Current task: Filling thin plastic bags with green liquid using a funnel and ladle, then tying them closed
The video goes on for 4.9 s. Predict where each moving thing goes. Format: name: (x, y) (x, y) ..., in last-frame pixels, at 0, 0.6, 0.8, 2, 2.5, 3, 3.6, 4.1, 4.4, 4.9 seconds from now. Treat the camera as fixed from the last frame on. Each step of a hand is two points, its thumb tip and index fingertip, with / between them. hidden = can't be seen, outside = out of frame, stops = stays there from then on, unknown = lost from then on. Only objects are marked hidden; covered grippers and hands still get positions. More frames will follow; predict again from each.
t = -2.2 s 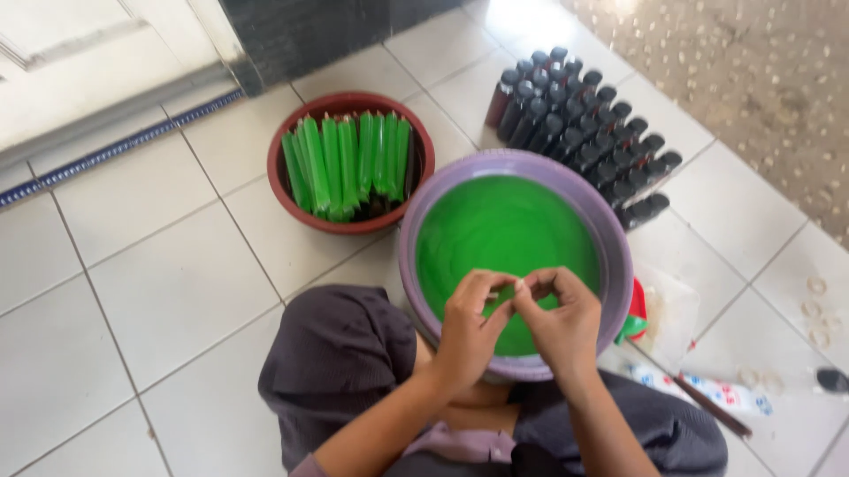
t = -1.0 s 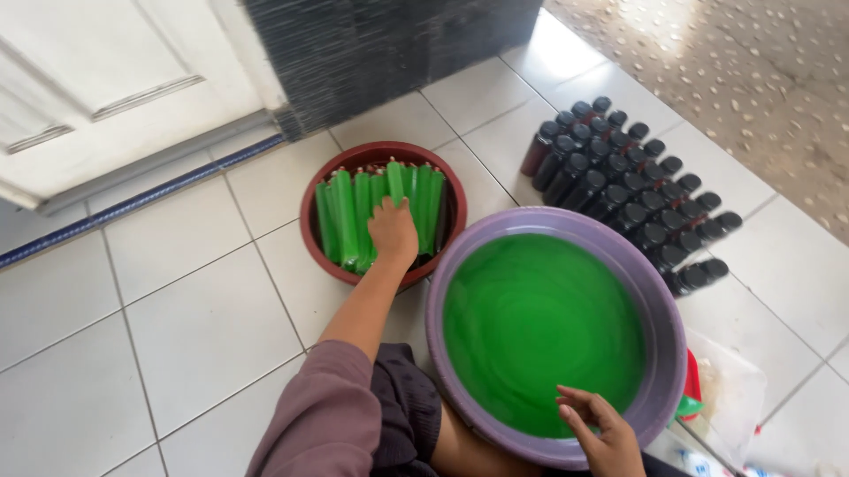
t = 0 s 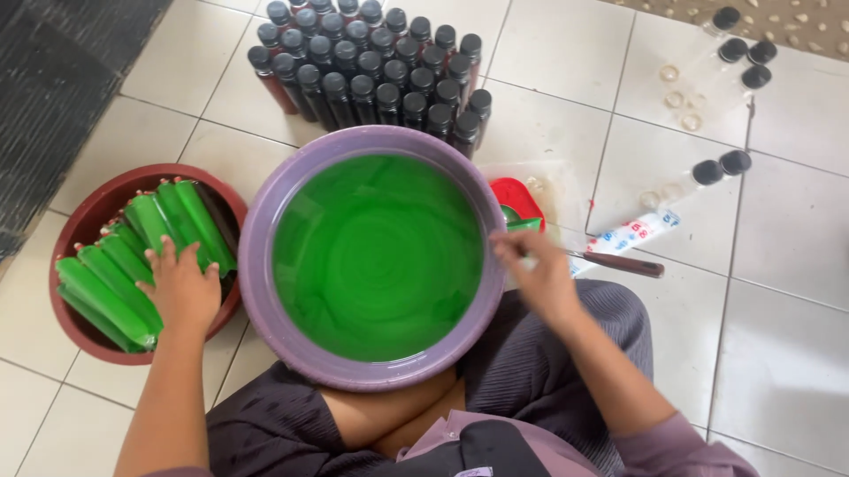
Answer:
tied green-filled plastic bag: (154, 233) (161, 249) stops
thin clear plastic bag: hidden hidden hidden (409, 341) (388, 346) (384, 365) (378, 348) stops
green plastic funnel: (520, 224) (520, 224) (520, 224) (520, 224) (520, 224) (534, 205) (413, 287) (411, 289) (411, 292) (411, 300)
left hand: (213, 268)/(195, 247) (291, 357)/(286, 338) (319, 360)/(316, 341) (374, 277)/(395, 270) (375, 319)/(376, 303) (391, 332)/(383, 331) (392, 344)/(380, 352) stops
right hand: (499, 249)/(493, 240) (594, 219)/(595, 214) (564, 225)/(587, 220) (451, 409)/(445, 409) (507, 265)/(505, 260) (540, 222)/(549, 209) (432, 313)/(440, 300) (428, 322)/(443, 303) (425, 325)/(436, 308) (429, 331)/(430, 318)

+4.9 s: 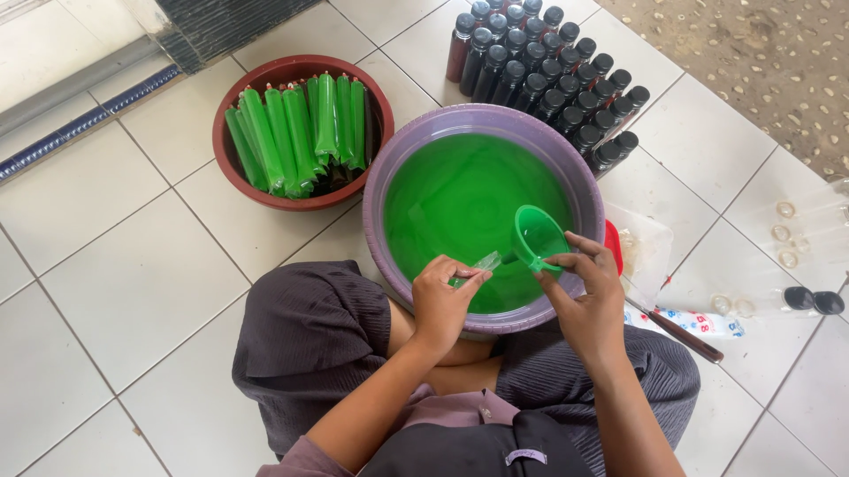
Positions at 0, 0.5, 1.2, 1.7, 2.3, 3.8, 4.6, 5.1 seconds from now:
thin clear plastic bag: (479, 270) (482, 276) (487, 310) (463, 312) hidden (405, 301) hidden hidden
green plastic funnel: (537, 240) (516, 245) (505, 256) (474, 253) (446, 248) (350, 274) (358, 273) (400, 289)
metal ladle with brown handle: (647, 313) (647, 313) (647, 313) (643, 311) (561, 200) (529, 319) (472, 204) (552, 248)
left hand: (490, 273)/(476, 277) (494, 276)/(481, 277) (495, 291)/(492, 276) (447, 288)/(459, 272) (444, 264)/(455, 241) (371, 300)/(343, 323) (383, 306)/(374, 310) (410, 294)/(406, 305)
right hand: (540, 271)/(549, 260) (524, 277)/(526, 267) (538, 294)/(554, 235) (663, 339)/(668, 348) (593, 248)/(593, 236) (562, 366)/(554, 339) (488, 230)/(479, 216) (566, 285)/(557, 258)

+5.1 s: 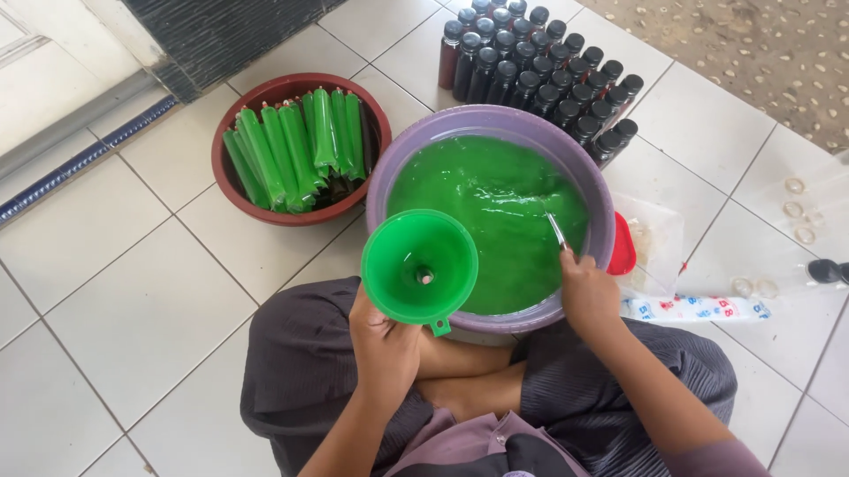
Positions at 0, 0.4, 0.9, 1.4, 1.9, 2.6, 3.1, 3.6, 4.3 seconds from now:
thin clear plastic bag: hidden hidden hidden hidden (437, 316) (449, 295) (445, 271) (453, 257) (485, 226)
green plastic funnel: (419, 266) (423, 268) (413, 264) (417, 268) (398, 272) (436, 238) (441, 195) (465, 187) (512, 154)
metal ladle with brown handle: (561, 241) (556, 306) (499, 272) (482, 189) (499, 207) (537, 317) (569, 278) (648, 200) (743, 141)
left hand: (425, 288)/(422, 300) (420, 309)/(422, 316) (403, 311)/(416, 325) (410, 315)/(414, 332) (413, 310)/(412, 332) (419, 287)/(427, 291) (439, 223)/(443, 206) (463, 227)/(462, 218) (505, 189)/(494, 177)
right hand: (580, 277)/(568, 250) (588, 351)/(565, 311) (512, 290)/(518, 296) (488, 217)/(490, 211) (498, 243)/(497, 217) (537, 324)/(531, 317) (614, 266)/(594, 269) (745, 161)/(704, 182) outside/(844, 116)

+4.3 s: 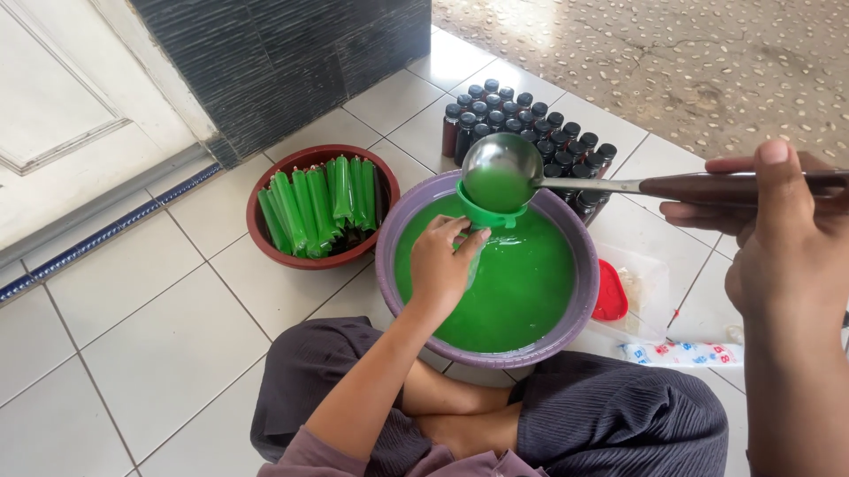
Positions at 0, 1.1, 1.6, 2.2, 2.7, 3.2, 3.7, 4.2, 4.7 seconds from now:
thin clear plastic bag: (471, 265) (459, 236) (453, 246) (452, 248) (460, 258) (471, 251) (465, 248) stops
green plastic funnel: (491, 205) (470, 163) (465, 172) (461, 178) (474, 193) (488, 187) (481, 185) stops
metal ladle with brown handle: (637, 187) (624, 222) (551, 289) (588, 272) (676, 152) (643, 166) (633, 166) (630, 161) (647, 164)
left hand: (486, 233)/(478, 224) (468, 197)/(470, 188) (459, 203)/(461, 191) (458, 213)/(460, 202) (471, 222)/(471, 215) (485, 209)/(482, 203) (478, 207)/(478, 199) (474, 206)/(474, 197) (469, 208)/(467, 198)
right hand: (775, 137)/(712, 170) (645, 322)/(643, 293) (561, 299)/(560, 297) (645, 254)/(627, 268) (806, 92)/(760, 134) (751, 120)/(726, 152) (741, 125)/(715, 157) (729, 137)/(719, 158) (779, 117)/(725, 146)

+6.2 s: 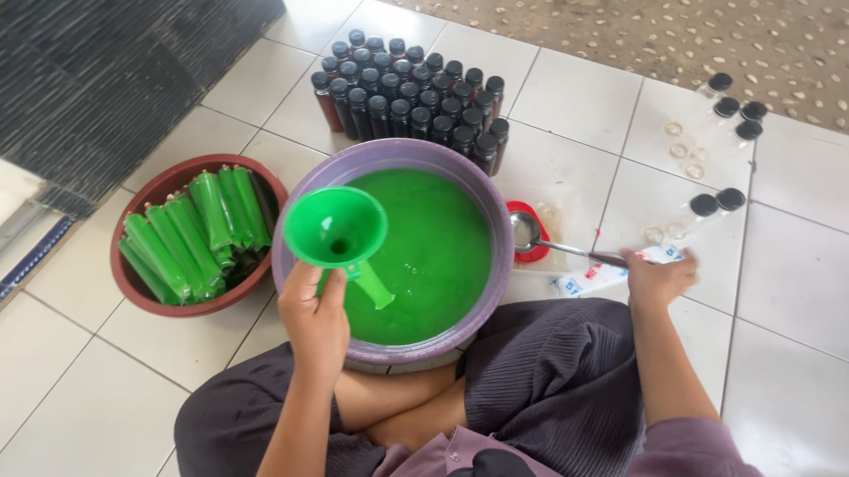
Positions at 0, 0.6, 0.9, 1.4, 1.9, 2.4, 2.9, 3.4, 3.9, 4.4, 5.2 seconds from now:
thin clear plastic bag: (370, 282) (365, 283) (356, 267) (373, 261) (351, 264) (365, 265) (389, 279) (389, 300) (396, 303) (406, 294) (362, 298)
green plastic funnel: (336, 227) (353, 207) (519, 166) (530, 217) (537, 254) stops
left hand: (341, 261)/(344, 245) (360, 251)/(355, 242) (351, 245)/(357, 241) (376, 236)/(378, 235) (369, 240)/(359, 222) (386, 246)/(377, 231) (374, 216)/(386, 221) (359, 244)/(368, 250) (351, 241)/(362, 246) (353, 232)/(363, 235) (328, 250)/(340, 252)
right hand: (620, 253)/(684, 255) (385, 243)/(379, 220) (524, 195)/(536, 183) (455, 225)/(456, 215) (372, 257)/(371, 238) (372, 243)/(381, 239) (392, 303)/(404, 288) (387, 327)/(401, 310) (411, 305)/(400, 311) (431, 296)/(424, 298) (529, 224)/(526, 227)

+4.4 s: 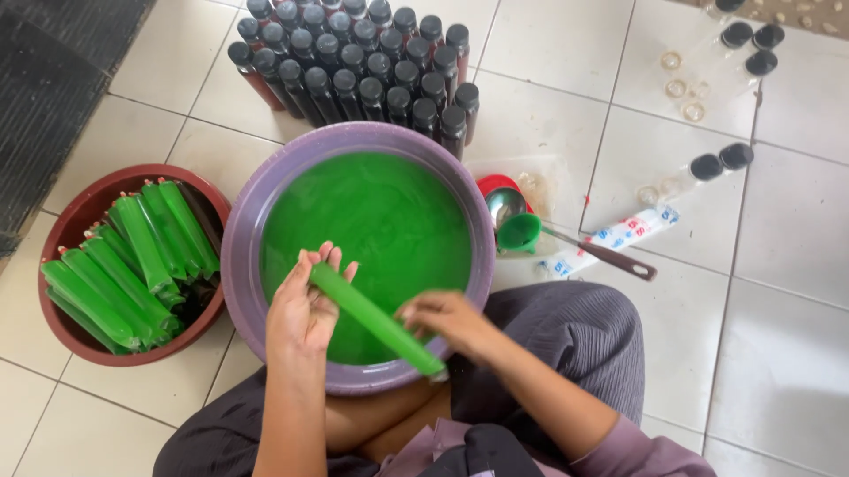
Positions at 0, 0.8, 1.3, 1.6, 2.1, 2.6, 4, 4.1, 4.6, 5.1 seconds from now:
thin clear plastic bag: (375, 319) (323, 340) (319, 345) (326, 343) (321, 378) (332, 382) (377, 403) (378, 395) (352, 389) (350, 418)
small red rubber band: hidden hidden hidden hidden hidden hidden (376, 322) (381, 322) (363, 313) (356, 342)
left hand: (303, 257)/(316, 260) (274, 290)/(289, 290) (263, 297)/(284, 298) (279, 296)/(297, 296) (276, 322)/(298, 327) (286, 323)/(308, 330) (371, 317)/(384, 325) (378, 314)/(388, 322) (344, 319)/(361, 325) (339, 355)/(356, 373)
right hand: (404, 315)/(398, 313) (510, 197)/(506, 198) (501, 202)/(496, 217) (512, 183)/(512, 176) (517, 195)/(518, 189) (513, 191)/(515, 185) (384, 325)/(381, 331) (383, 329)/(382, 335) (506, 212)/(502, 207) (370, 332)/(377, 335)

